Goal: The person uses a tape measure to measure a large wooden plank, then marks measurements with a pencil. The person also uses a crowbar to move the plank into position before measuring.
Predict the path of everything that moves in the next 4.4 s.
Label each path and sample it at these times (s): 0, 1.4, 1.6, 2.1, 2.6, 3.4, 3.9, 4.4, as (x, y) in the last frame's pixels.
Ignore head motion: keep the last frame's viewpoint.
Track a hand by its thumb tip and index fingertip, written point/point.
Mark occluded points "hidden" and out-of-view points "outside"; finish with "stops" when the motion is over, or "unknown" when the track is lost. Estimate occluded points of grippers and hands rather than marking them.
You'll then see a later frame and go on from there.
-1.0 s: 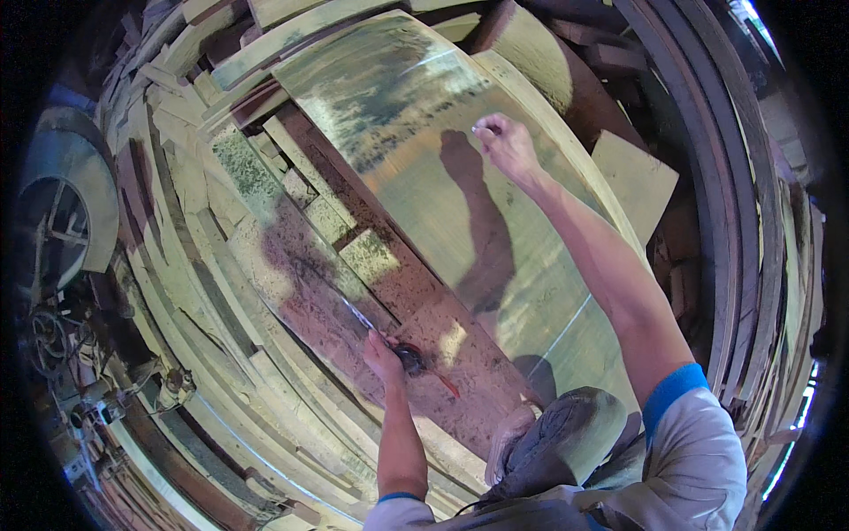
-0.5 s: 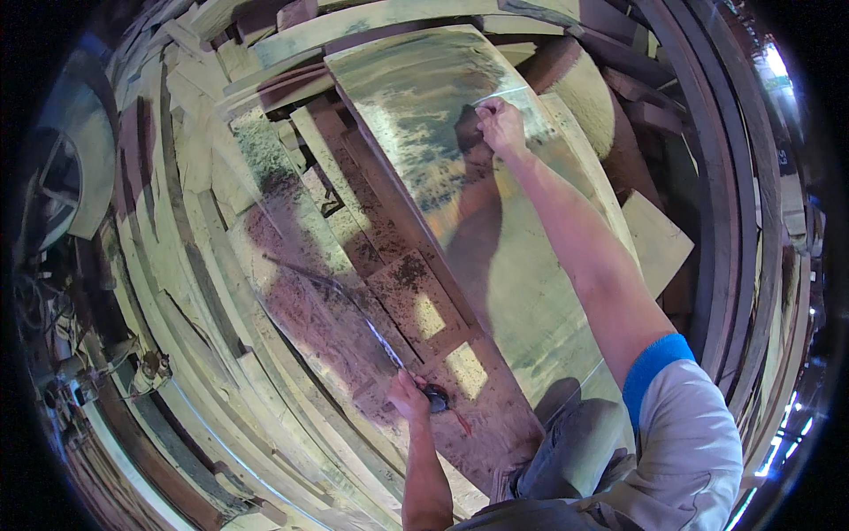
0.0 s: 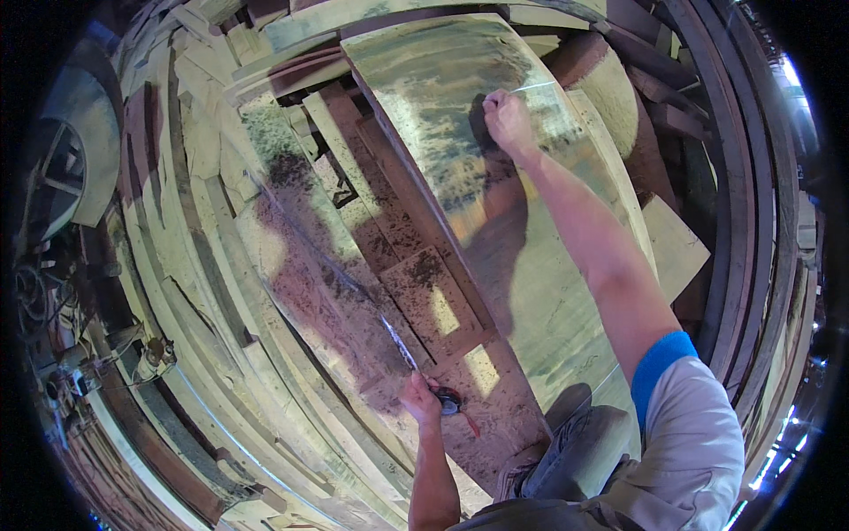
red and black tape measure: (446, 401) (377, 362) (412, 375) (716, 447) (719, 422) (717, 425) (716, 427) (716, 413)
small white chalk piece: (488, 98) (655, 472) (627, 492) (663, 406) (614, 403) (611, 413) (626, 405) (622, 422)
left hand: (415, 374)/(428, 380) (373, 342)/(380, 340) (410, 357)/(419, 357) (746, 432)/(740, 433) (751, 394)/(746, 402) (749, 394)/(744, 405) (748, 396)/(744, 407) (746, 388)/(740, 397)
right hand: (485, 104)/(485, 104) (653, 478)/(652, 474) (628, 489)/(626, 486) (660, 413)/(659, 408) (609, 411)/(607, 409) (609, 420)/(607, 417) (624, 408)/(620, 408) (622, 423)/(620, 420)

